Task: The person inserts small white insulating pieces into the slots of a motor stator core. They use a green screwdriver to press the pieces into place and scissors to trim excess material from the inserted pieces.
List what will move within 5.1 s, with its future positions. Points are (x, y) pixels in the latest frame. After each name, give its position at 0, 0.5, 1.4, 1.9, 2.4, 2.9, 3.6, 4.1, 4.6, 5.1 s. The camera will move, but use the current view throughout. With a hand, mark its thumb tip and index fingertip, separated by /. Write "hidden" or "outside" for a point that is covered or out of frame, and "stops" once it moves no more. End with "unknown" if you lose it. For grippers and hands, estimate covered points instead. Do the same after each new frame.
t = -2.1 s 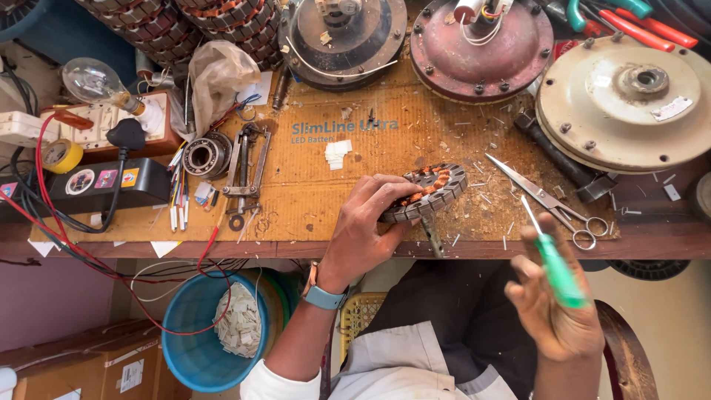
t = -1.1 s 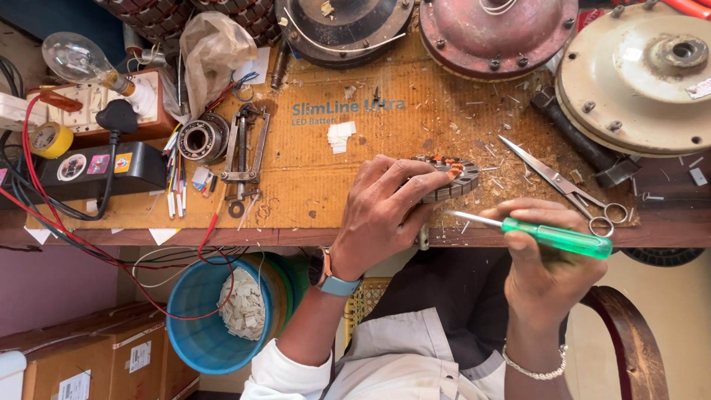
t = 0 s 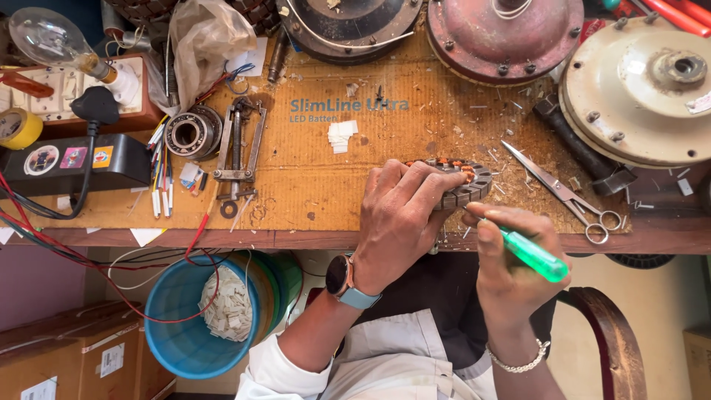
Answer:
motor stator with copper windings: (449, 183) (445, 180) (435, 170) (440, 172) (448, 168) (462, 176) (460, 183) (471, 182) stops
green-handled screwdriver: (520, 247) (523, 234) (514, 157) (528, 155) (550, 173) (589, 188) (601, 245) (560, 261) (531, 252) (586, 268)
left hand: (445, 207)/(460, 173) (445, 206)/(462, 172) (441, 208)/(464, 166) (434, 211)/(465, 167) (440, 208)/(473, 164) (458, 214)/(483, 163) (442, 202)/(470, 173) (455, 201)/(484, 169) (456, 197)/(489, 175) (453, 199)/(489, 175)
right hand: (484, 221)/(493, 212) (500, 221)/(512, 212) (503, 201)/(525, 197) (514, 189)/(527, 190) (504, 189)/(519, 181) (537, 189)/(540, 180) (585, 234)/(572, 224) (522, 231)/(536, 219) (493, 231)/(508, 218) (546, 249)/(554, 231)

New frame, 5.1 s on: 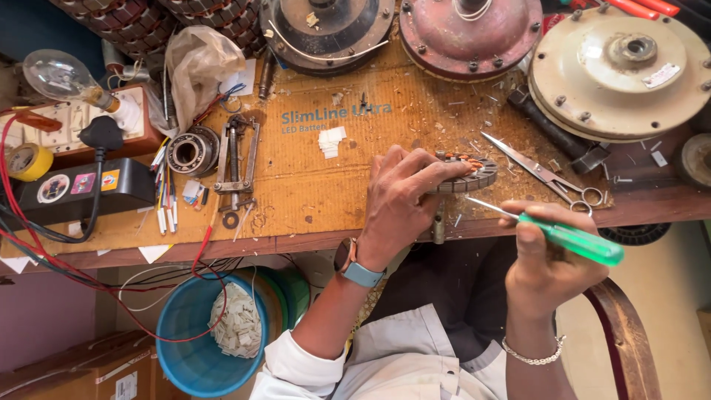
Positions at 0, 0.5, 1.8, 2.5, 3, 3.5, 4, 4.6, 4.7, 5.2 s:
motor stator with copper windings: (454, 172) (458, 174) (449, 174) (442, 184) (455, 170) (465, 162) (452, 171) stops
green-handled screwdriver: (549, 231) (550, 210) (445, 132) stops
steel scissors: (542, 173) (542, 173) (542, 173) (542, 173) (542, 173) (549, 170) (544, 171) (579, 197) (577, 199) (458, 271)
small white insulating piece: hidden hidden hidden hidden hidden hidden (338, 141) (378, 206) (380, 225) (410, 252)
left hand: (439, 192)/(468, 165) (437, 190)/(475, 160) (443, 208)/(452, 151) (433, 203)/(451, 164) (456, 190)/(464, 150) (447, 188)/(471, 146) (357, 152)/(345, 124) (380, 241)/(373, 203) (378, 250)/(379, 220) (402, 253)/(398, 231)
right hand: (524, 227)/(532, 212) (515, 202)/(525, 192) (523, 133)/(524, 105) (463, 200)/(455, 155) (479, 194)/(488, 147) (591, 199)/(596, 188) (583, 209)/(591, 201) (587, 250)/(603, 213) (588, 256)/(609, 218) (453, 331)/(448, 297)

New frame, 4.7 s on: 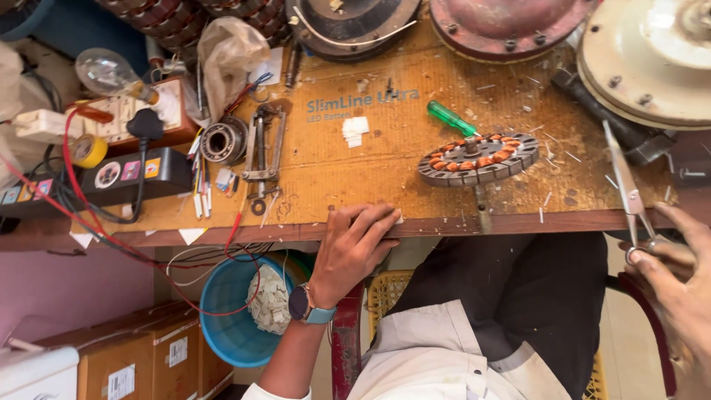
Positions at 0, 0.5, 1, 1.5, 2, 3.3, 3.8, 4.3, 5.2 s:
steel scissors: (629, 194) (484, 267) (443, 309) (442, 299) (440, 299) (447, 310) (444, 307) (443, 307) (494, 302)
small white insulating piece: (398, 219) (427, 249) (422, 262) (418, 261) (416, 262) (427, 270) (425, 270) (428, 271) (421, 260)
left hand: (395, 244)/(396, 214) (418, 250)/(415, 226) (416, 256)/(418, 252) (413, 253)/(414, 254) (410, 252)/(411, 254) (420, 267)/(425, 262) (420, 267)/(425, 264) (423, 267)/(427, 265) (412, 256)/(416, 252)
right hand: (638, 259)/(667, 217) (474, 330)/(472, 294) (445, 373)/(427, 334) (450, 357)/(432, 327) (449, 350)/(437, 332) (444, 378)/(429, 335) (438, 366)/(426, 334) (437, 374)/(424, 335) (476, 358)/(469, 327)

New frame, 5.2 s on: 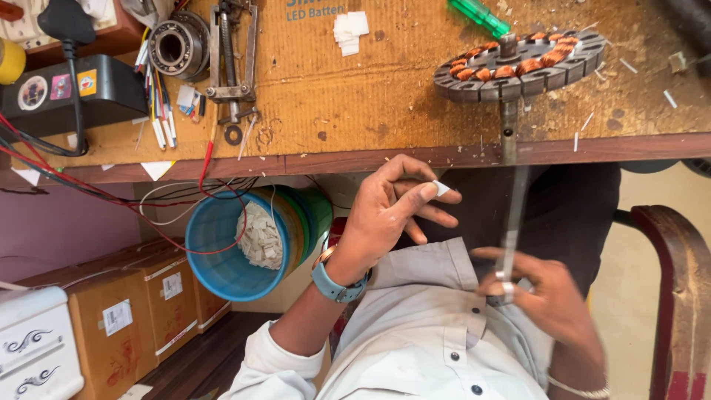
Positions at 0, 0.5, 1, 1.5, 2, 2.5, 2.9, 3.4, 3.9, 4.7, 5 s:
steel scissors: (512, 233) (705, 117) outside stops
small white insulating piece: (440, 189) (440, 192) (489, 204) (506, 204) (505, 197) (513, 200) (544, 190) (525, 199) (516, 212) (533, 196) (515, 204)
left hand: (430, 184)/(433, 179) (434, 194)/(441, 176) (475, 202)/(470, 200) (497, 205)/(495, 198) (497, 197)/(495, 194) (509, 201)/(512, 189) (535, 194)/(537, 183) (508, 202)/(510, 190) (508, 209)/(501, 200) (534, 197)/(525, 187) (507, 208)/(503, 190)
right hand: (487, 289)/(481, 259) (680, 194)/outside (536, 215)/(541, 181) (514, 216)/(528, 205) (512, 206)/(523, 191) (534, 199)/(529, 188) (541, 186)/(548, 174) (520, 199)/(546, 195) (519, 215)/(539, 196) (529, 190)/(549, 179) (509, 208)/(532, 189)

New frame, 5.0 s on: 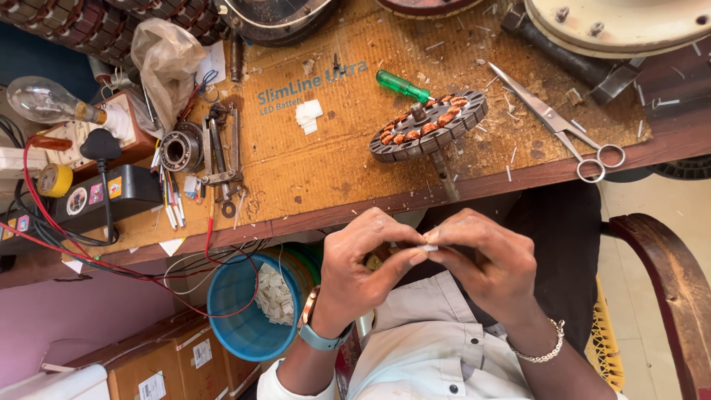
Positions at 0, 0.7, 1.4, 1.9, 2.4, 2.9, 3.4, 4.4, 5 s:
motor stator with copper windings: (428, 126) (428, 126) (428, 126) (443, 120) (428, 108) (422, 105) (420, 101) (417, 121) (430, 106)
small white insulating piece: (429, 248) (446, 244) (451, 236) (513, 152) (451, 114) (436, 111) (430, 106) (423, 128) (435, 112)
left hand: (423, 252)/(416, 237) (440, 258)/(438, 230) (442, 243)/(439, 231) (442, 139)/(452, 94) (429, 125)/(431, 76) (422, 120)/(423, 85) (419, 117)/(418, 84) (412, 140)/(425, 82) (430, 125)/(429, 91)
right hand: (426, 251)/(439, 234) (457, 239)/(456, 235) (464, 233)/(457, 232) (511, 149)/(522, 144) (461, 116)/(464, 107) (450, 109)/(446, 103) (442, 104)/(442, 93) (441, 133)/(436, 118) (450, 115)/(442, 105)

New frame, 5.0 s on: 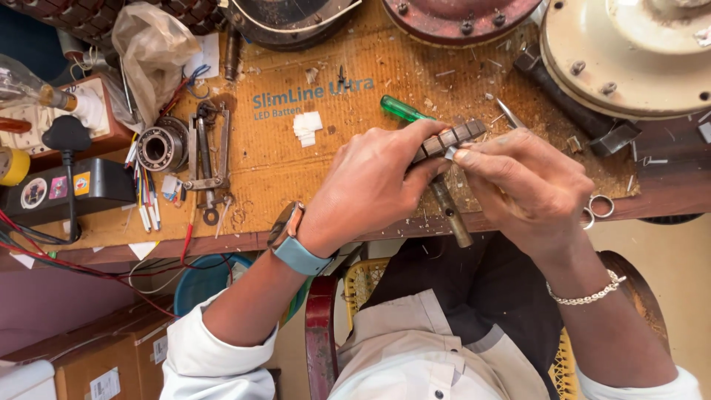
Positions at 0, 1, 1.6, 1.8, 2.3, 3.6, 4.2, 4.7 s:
motor stator with copper windings: (442, 143) (440, 150) (439, 147) (440, 143) (431, 141) (427, 138) (430, 144) (430, 143)
small white insulating piece: (451, 153) (449, 155) (452, 153) (449, 151) (434, 154) (429, 153) stops
left hand: (443, 164)/(445, 131) (442, 166)/(430, 146) (437, 167)/(427, 134) (436, 168)/(431, 129) (430, 165)/(441, 122) (430, 164)/(453, 115) stops
right hand: (464, 157)/(460, 150) (467, 166)/(451, 154) (452, 161)/(449, 156) (456, 161)/(449, 155) (459, 165)/(445, 154) (455, 175)/(432, 155) stops

